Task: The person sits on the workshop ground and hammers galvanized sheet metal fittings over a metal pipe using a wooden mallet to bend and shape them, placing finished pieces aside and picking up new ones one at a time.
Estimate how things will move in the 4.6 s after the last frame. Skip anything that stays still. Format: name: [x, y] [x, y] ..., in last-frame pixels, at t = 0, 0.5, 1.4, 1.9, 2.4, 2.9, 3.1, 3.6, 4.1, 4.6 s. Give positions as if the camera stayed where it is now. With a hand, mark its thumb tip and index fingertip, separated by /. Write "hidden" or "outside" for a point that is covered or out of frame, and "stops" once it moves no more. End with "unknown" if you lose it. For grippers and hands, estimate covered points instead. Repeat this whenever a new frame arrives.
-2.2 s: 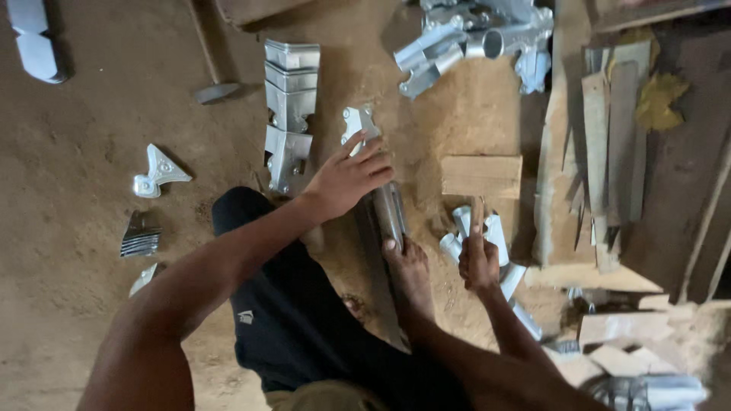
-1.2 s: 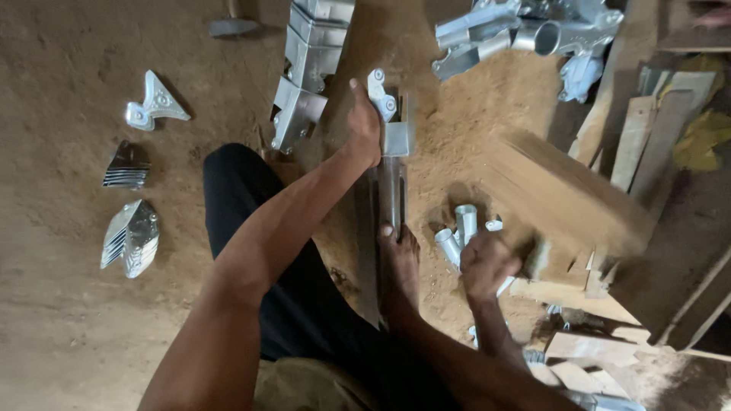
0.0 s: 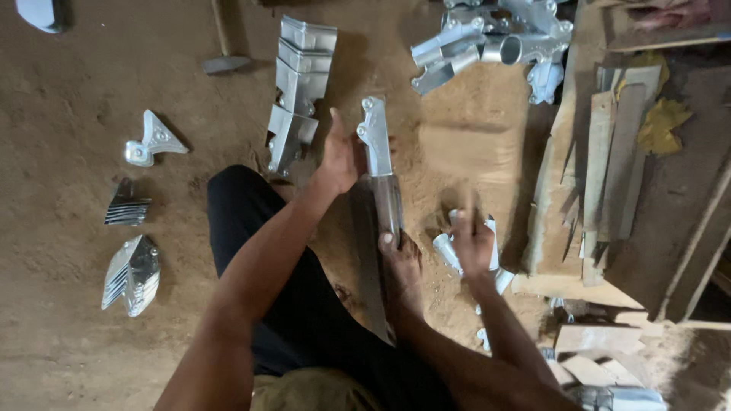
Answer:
wooden mallet: [468, 152] [499, 142] [638, 140] [605, 179] [430, 174] [441, 165] [453, 135] [621, 228] [451, 136] [524, 111]
galvanized sheet metal fitting: [375, 137] [376, 132] [373, 133] [375, 134] [497, 134] [502, 260] stops
galvanized sheet metal fitting: [289, 138] [289, 138] [289, 138] [289, 138] [289, 138] [297, 130] [370, 167] [378, 169] [371, 157] [375, 152]
left hand: [330, 112]/[383, 124] [351, 107]/[381, 111] [349, 103]/[397, 124] [356, 105]/[391, 130] [465, 145]/[462, 100] [299, 133]/[245, 90] [366, 153]/[349, 115] [328, 89]/[341, 111] [329, 70]/[366, 94] [335, 70]/[398, 94]
right hand: [469, 218]/[465, 227] [491, 227]/[477, 228] [528, 214]/[497, 232] [485, 223]/[469, 231] [428, 225]/[433, 248] [437, 229]/[437, 236] [442, 203]/[444, 210] [496, 225]/[478, 226] [459, 189]/[455, 185] [485, 183]/[473, 181]

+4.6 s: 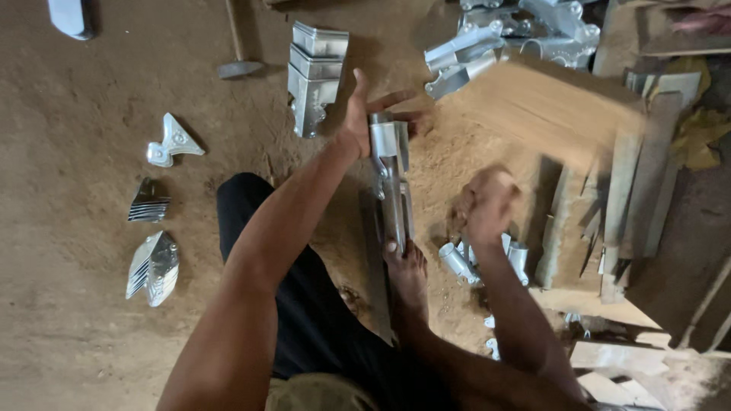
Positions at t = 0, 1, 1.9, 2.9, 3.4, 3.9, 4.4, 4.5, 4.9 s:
wooden mallet: [548, 112] [507, 173] [481, 166] [483, 139] [696, 234] [702, 336] [481, 156] [578, 157] [467, 128]
galvanized sheet metal fitting: [388, 154] [384, 124] [390, 128] [392, 125] [396, 126] [393, 127] [395, 132] stops
left hand: [351, 70]/[416, 94] [405, 171]/[407, 121] [351, 100]/[373, 119] [366, 103]/[401, 111] [365, 97]/[414, 113] [374, 105]/[393, 115] [364, 102]/[413, 116] [365, 105]/[416, 123] [372, 101]/[407, 120]
right hand: [504, 187]/[491, 184] [495, 224]/[478, 248] [482, 229]/[479, 245] [465, 195]/[459, 213] [533, 265]/[513, 258] [501, 263]/[490, 257] [479, 229]/[479, 244] [523, 237]/[510, 247] [451, 210]/[448, 210]

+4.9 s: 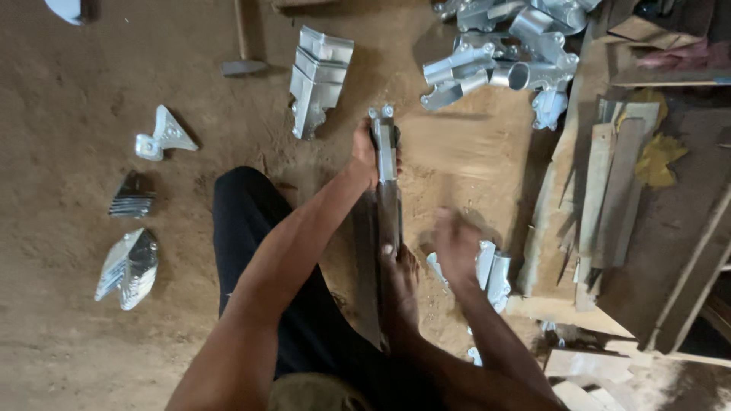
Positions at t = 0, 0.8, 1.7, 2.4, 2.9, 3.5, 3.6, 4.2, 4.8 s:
wooden mallet: [455, 143] [434, 199] [610, 250] [523, 144] [418, 133] [462, 183] [464, 190] [469, 180] [491, 184]
galvanized sheet metal fitting: [385, 144] [504, 267] hidden [503, 277] stops
galvanized sheet metal fitting: [312, 100] [312, 100] [382, 179] [375, 171] [374, 158] [375, 163] [376, 122] [386, 139] [383, 143]
left hand: [363, 113]/[396, 133] [448, 156]/[430, 113] [343, 105]/[367, 120] [340, 88]/[380, 121] [349, 83]/[402, 117] [404, 135]/[377, 124] [407, 131]/[378, 102] [351, 110]/[359, 121] [348, 112]/[362, 136]
right hand: [437, 220]/[433, 220] [429, 252]/[433, 258] [490, 253]/[475, 251] [462, 196]/[449, 202] [448, 191]/[438, 206] [458, 228]/[450, 254] [458, 240]/[447, 261] [463, 235]/[452, 251] [463, 245]/[455, 256]

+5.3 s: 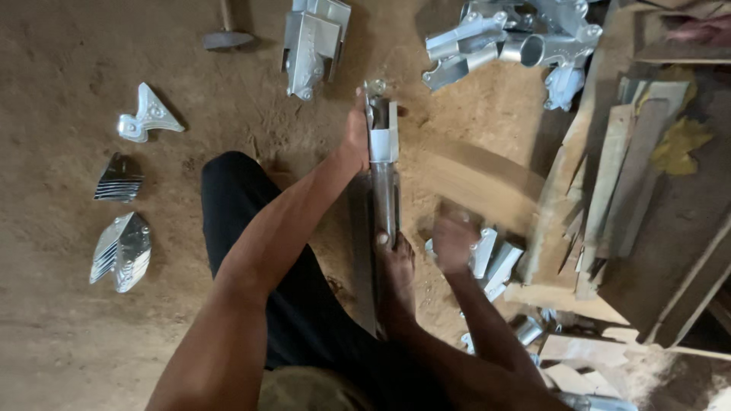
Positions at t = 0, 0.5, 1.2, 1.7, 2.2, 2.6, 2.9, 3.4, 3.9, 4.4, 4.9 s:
wooden mallet: [480, 177] [479, 148] [435, 158] [452, 165] [675, 191] [530, 138] [421, 142] [428, 189] [428, 178] [560, 146] [570, 163]
galvanized sheet metal fitting: [383, 123] [383, 126] [379, 125] [382, 126] [382, 126] [382, 127] [379, 120] [532, 335] stops
galvanized sheet metal fitting: [310, 51] [310, 51] [310, 51] [310, 51] [310, 51] [310, 51] [310, 51] [310, 51] [309, 76] [379, 148] [376, 150]
left hand: [358, 86]/[406, 115] [363, 99]/[395, 115] [361, 91]/[393, 99] [365, 98]/[387, 109] [356, 93]/[407, 117] [364, 88]/[395, 114] [362, 77]/[394, 92] [433, 95]/[401, 33] [319, 91]/[255, 42] [362, 89]/[370, 96] [333, 69]/[356, 97]
right hand: [447, 212]/[443, 226] [455, 200]/[445, 219] [450, 228]/[449, 228] [438, 223]/[446, 222] [502, 253]/[494, 258] [457, 219]/[450, 216] [424, 210]/[433, 211] [428, 239]/[436, 251] [431, 234]/[436, 252] [503, 227]/[494, 221] [468, 185]/[455, 179]

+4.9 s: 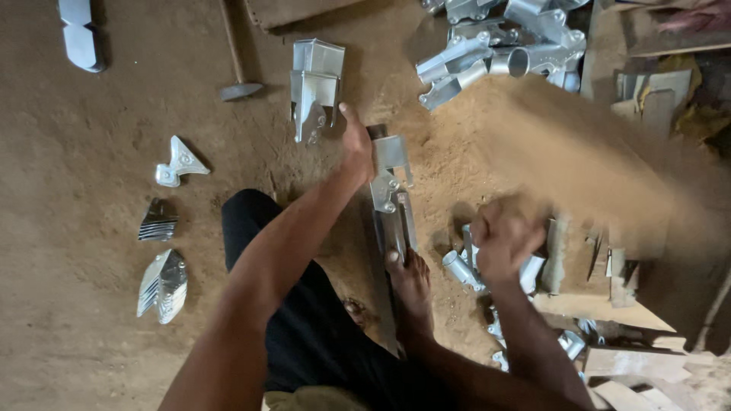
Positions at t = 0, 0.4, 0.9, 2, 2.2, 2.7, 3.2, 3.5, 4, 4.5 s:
wooden mallet: [588, 166] [623, 194] [444, 120] [509, 188] [487, 175] [480, 178] [608, 223] [554, 198] [519, 158] [657, 161]
galvanized sheet metal fitting: [389, 172] [386, 172] [386, 163] [381, 150] [392, 141] [389, 143] [387, 149] [385, 148] [381, 152] [384, 145]
left hand: [342, 103]/[367, 126] [346, 100]/[396, 121] [358, 90]/[417, 116] [375, 135]/[366, 115] [360, 117]/[369, 126] [352, 119]/[375, 139] [361, 118]/[407, 132] [365, 116]/[414, 135] [352, 123]/[406, 135] [366, 124]/[397, 128]
right hand: [485, 197]/[472, 193] [480, 188]/[469, 193] [469, 184]/[459, 204] [492, 239]/[483, 260] [482, 237]/[477, 250] [491, 245]/[492, 238] [518, 238]/[492, 240] [507, 221]/[480, 229] [505, 226]/[503, 241] [561, 244]/[563, 249]

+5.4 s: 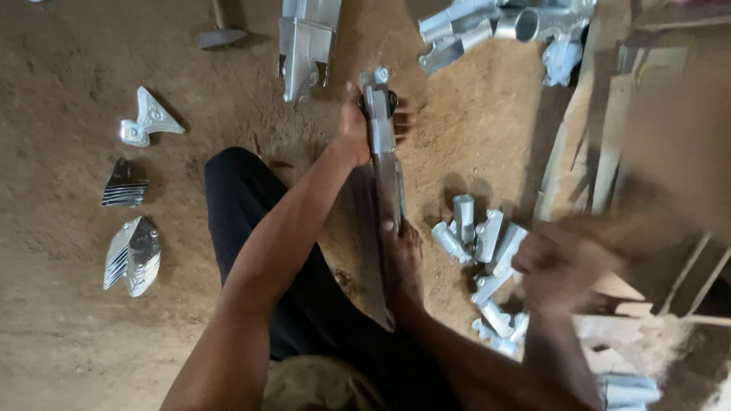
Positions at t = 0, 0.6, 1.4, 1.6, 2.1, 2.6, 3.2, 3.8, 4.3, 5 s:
wooden mallet: [680, 154] [591, 208] [434, 167] [438, 163] [620, 212] [570, 199] [575, 110] [468, 100] [495, 165] [688, 334]
galvanized sheet metal fitting: [379, 113] [379, 112] [502, 179] stops
galvanized sheet metal fitting: [306, 54] [306, 54] [311, 44] [303, 80] [382, 142] [378, 139] [375, 133] [374, 132] [378, 107] [383, 109]
left hand: [348, 84]/[401, 103] [360, 91]/[395, 112] [323, 51]/outside [323, 90]/[258, 38] [345, 77]/[356, 93] [328, 61]/[363, 89] [337, 52]/[400, 83] [324, 55]/[375, 62] [386, 173]/[400, 127] [345, 85]/[358, 102]
right hand: [525, 240]/[519, 238] [447, 212]/[457, 211] [438, 222]/[446, 238] [438, 224]/[444, 240] [514, 234]/[499, 227] [433, 195]/[440, 198] [486, 165]/[461, 172] [455, 169]/[443, 187] [480, 217]/[463, 242] [540, 277]/[528, 287]

